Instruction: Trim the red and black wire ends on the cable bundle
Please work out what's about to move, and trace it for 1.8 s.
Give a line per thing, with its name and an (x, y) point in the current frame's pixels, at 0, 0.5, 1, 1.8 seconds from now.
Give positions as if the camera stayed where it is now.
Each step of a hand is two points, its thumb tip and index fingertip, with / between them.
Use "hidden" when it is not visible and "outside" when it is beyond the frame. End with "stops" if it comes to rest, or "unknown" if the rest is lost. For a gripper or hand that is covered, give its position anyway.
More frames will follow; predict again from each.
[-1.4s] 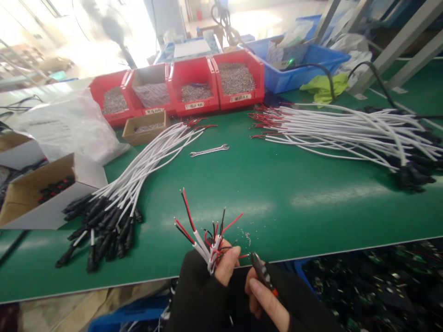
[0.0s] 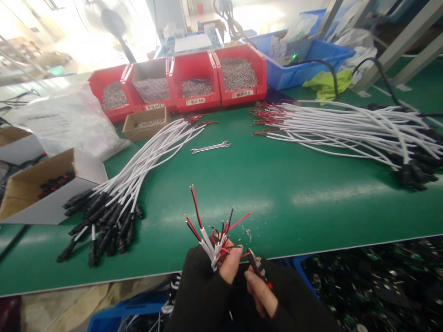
left hand: (240, 246)/(235, 257) (240, 245)/(235, 258) (240, 245)/(235, 258) (243, 244)/(245, 266)
right hand: (245, 270)/(252, 301) (245, 270)/(249, 301) (245, 272)/(250, 298) (238, 278)/(252, 310)

